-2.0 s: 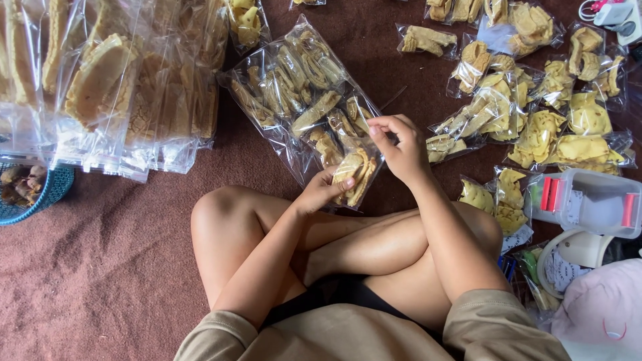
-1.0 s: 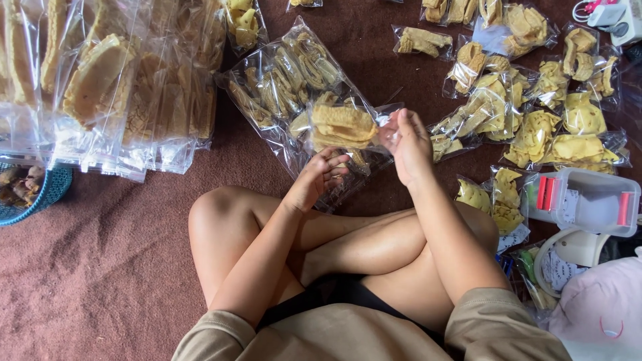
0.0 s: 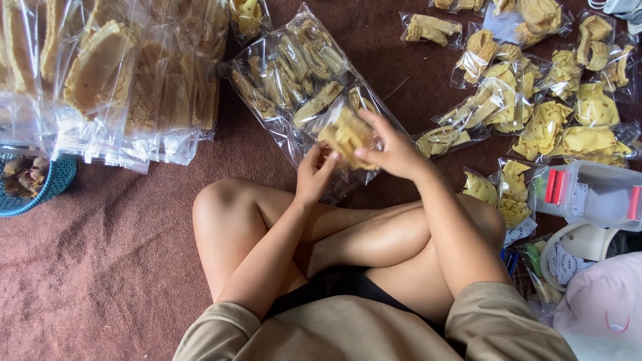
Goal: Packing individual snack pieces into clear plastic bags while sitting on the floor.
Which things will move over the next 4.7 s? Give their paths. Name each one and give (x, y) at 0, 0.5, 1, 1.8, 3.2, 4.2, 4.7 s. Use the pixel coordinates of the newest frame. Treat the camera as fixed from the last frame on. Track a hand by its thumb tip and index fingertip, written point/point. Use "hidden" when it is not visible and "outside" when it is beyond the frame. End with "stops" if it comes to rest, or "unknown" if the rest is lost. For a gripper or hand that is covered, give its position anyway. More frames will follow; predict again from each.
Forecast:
small clear packet of folded tan crackers: (348, 137) (390, 110) (371, 199) (354, 127) (348, 126) stops
left hand: (339, 154)/(334, 144) (334, 177)/(334, 148) (332, 159)/(318, 131) (334, 157)/(330, 132) (295, 155)/(308, 156) (301, 154)/(303, 151) (299, 152)/(302, 154)
right hand: (351, 152)/(355, 109) (391, 119)/(396, 106) (367, 200)/(348, 185) (355, 160)/(340, 132) (323, 148)/(315, 122) (331, 190)/(334, 182) (436, 102)/(438, 82)

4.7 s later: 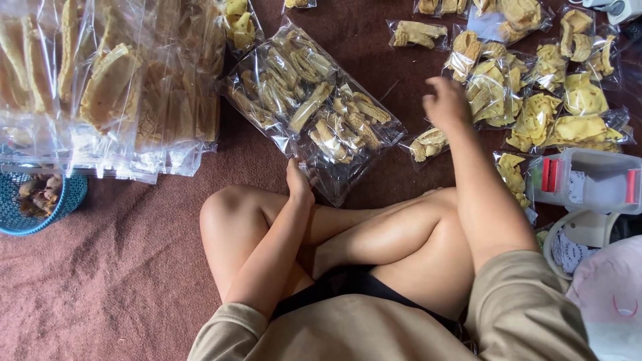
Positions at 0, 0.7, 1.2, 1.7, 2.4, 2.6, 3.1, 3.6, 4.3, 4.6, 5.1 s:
small clear packet of tan cracker strips: (428, 143) (421, 148) (420, 149) (423, 151) (327, 139) (309, 154) (304, 160) (317, 144) (336, 160) (336, 160) (340, 167)
left hand: (299, 157)/(302, 159) (292, 156)/(296, 160) (295, 157)/(293, 158) (297, 157)/(294, 157) (307, 156)/(317, 150) (320, 154)/(327, 148) (332, 150)/(335, 142) (340, 149)/(337, 144) (329, 153)/(351, 152) (343, 163)/(343, 154) (351, 168)/(347, 162)
right hand: (425, 100)/(426, 81) (414, 131)/(410, 124) (409, 135)/(414, 127) (410, 138)/(415, 131) (351, 152)/(345, 133) (345, 165)/(336, 132) (337, 168)/(333, 124) (336, 166)/(343, 124) (357, 141)/(346, 123) (356, 126)/(359, 107) (344, 134)/(342, 121)

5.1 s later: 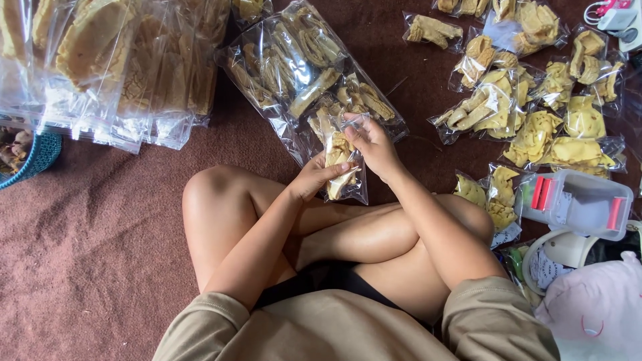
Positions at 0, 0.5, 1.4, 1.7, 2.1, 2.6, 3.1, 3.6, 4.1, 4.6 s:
small clear packet of tan cracker strips: (341, 164) (342, 163) (343, 169) (344, 172) (342, 163) (336, 154) (334, 148) (340, 151) (342, 146) (343, 144)
left hand: (350, 165)/(345, 157) (349, 165)/(344, 157) (322, 139)/(328, 133) (320, 135)/(330, 133) (327, 140)/(325, 133) (344, 157)/(336, 138) (321, 139)/(323, 121) (330, 145)/(324, 131) (334, 146)/(329, 135) (337, 148)/(335, 143)
right hand: (347, 128)/(346, 114) (347, 126)/(341, 125) (340, 136)/(338, 130) (344, 131)/(339, 130) (361, 120)/(356, 118) (365, 112)/(352, 110) (342, 133)/(343, 125) (333, 152)/(337, 132) (341, 144)/(343, 128) (341, 143)/(348, 126)

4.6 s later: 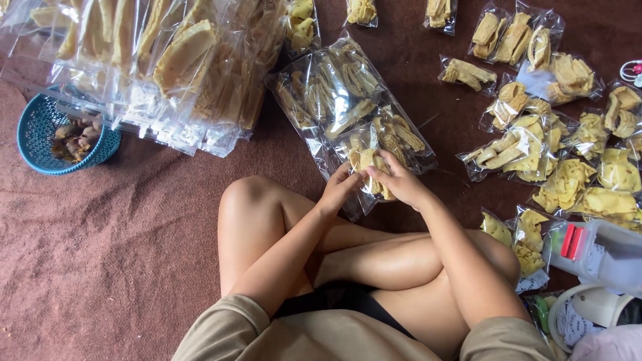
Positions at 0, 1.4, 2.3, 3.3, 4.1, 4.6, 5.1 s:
small clear packet of tan cracker strips: (371, 168) (411, 142) (409, 208) (361, 154) (369, 151) (369, 144) (365, 148)
large clear bag of snack packets: (349, 115) (349, 114) (353, 113) (349, 110) (360, 123) stops
left hand: (365, 172)/(363, 166) (365, 198)/(365, 167) (360, 179)/(356, 178) (369, 190)/(365, 186) (337, 162)/(347, 165) (331, 162)/(340, 168) (332, 164)/(342, 166)
right hand: (370, 167)/(377, 152) (428, 131)/(412, 127) (403, 195)/(393, 192) (364, 157)/(358, 148) (357, 167)/(344, 145) (373, 160)/(348, 137) (367, 174)/(349, 140)

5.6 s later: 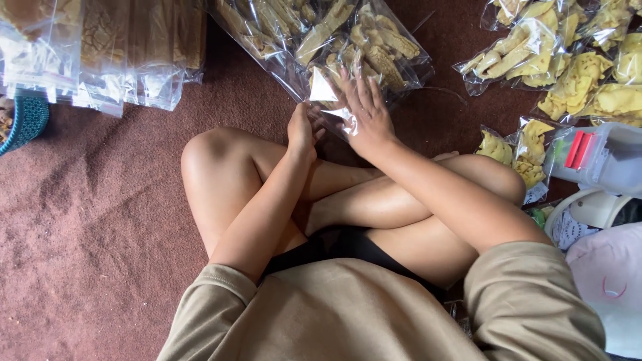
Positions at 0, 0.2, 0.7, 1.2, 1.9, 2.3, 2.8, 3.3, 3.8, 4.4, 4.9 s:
small clear packet of curled pale crackers: (501, 54) (501, 54) (501, 54) (501, 54) (501, 54) (469, 46) (474, 45) (319, 81) (329, 108) stops
small clear packet of flat yellow crackers: (537, 42) (537, 42) (533, 29) (539, 28) (534, 49) (526, 44) stops
large clear bag of snack packets: (321, 35) (318, 35) (311, 37) (321, 41) (325, 52) (328, 44) (321, 34) stops
left hand: (304, 104)/(314, 102) (309, 100)/(307, 105) (309, 98)/(307, 106) (309, 99)/(310, 99) (308, 101)/(311, 97) (305, 102)/(307, 99) (296, 101)/(279, 99) (330, 89)/(326, 77) (319, 93)/(316, 84) (304, 86)/(306, 84) (305, 88)/(305, 83)
right hand: (345, 118)/(339, 77) (352, 145)/(342, 113) (517, 33)/(545, 2) (532, 43)/(583, 19) (518, 83)/(519, 83) (451, 67)/(469, 29) (472, 67)/(515, 1) (332, 130)/(341, 54) (319, 126)/(336, 83) (321, 123)/(331, 105) (324, 123)/(338, 130)

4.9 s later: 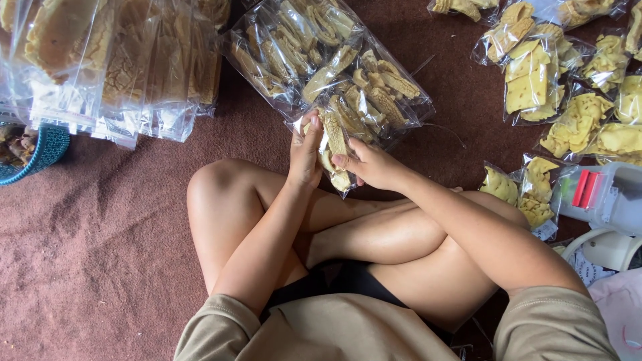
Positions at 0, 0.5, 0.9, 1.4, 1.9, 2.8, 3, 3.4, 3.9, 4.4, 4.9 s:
small clear packet of curled pale crackers: (332, 148) (354, 109) (349, 116) (298, 144) (304, 151) (378, 140) (405, 140) (433, 166) (413, 188) (406, 174) (392, 154)
large clear bag of snack packets: (329, 70) (329, 70) (329, 70) (329, 70) (329, 70) (329, 70) (335, 82) stops
left hand: (313, 120)/(313, 114) (351, 141)/(324, 99) (356, 145)/(358, 118) (310, 119)/(318, 107) (327, 119)/(338, 105) (340, 132)/(342, 124) (360, 146)/(359, 144) (368, 168)/(356, 145) (351, 161)/(348, 149) stops
right hand: (330, 155)/(344, 161) (377, 111)/(369, 106) (377, 108)/(361, 107) (362, 134)/(374, 86) (360, 145)/(361, 107) (387, 135)/(380, 97) (422, 140)/(407, 107) (435, 156)/(416, 145) (402, 183)/(398, 177) (399, 166)/(394, 159) (387, 145)/(383, 127)

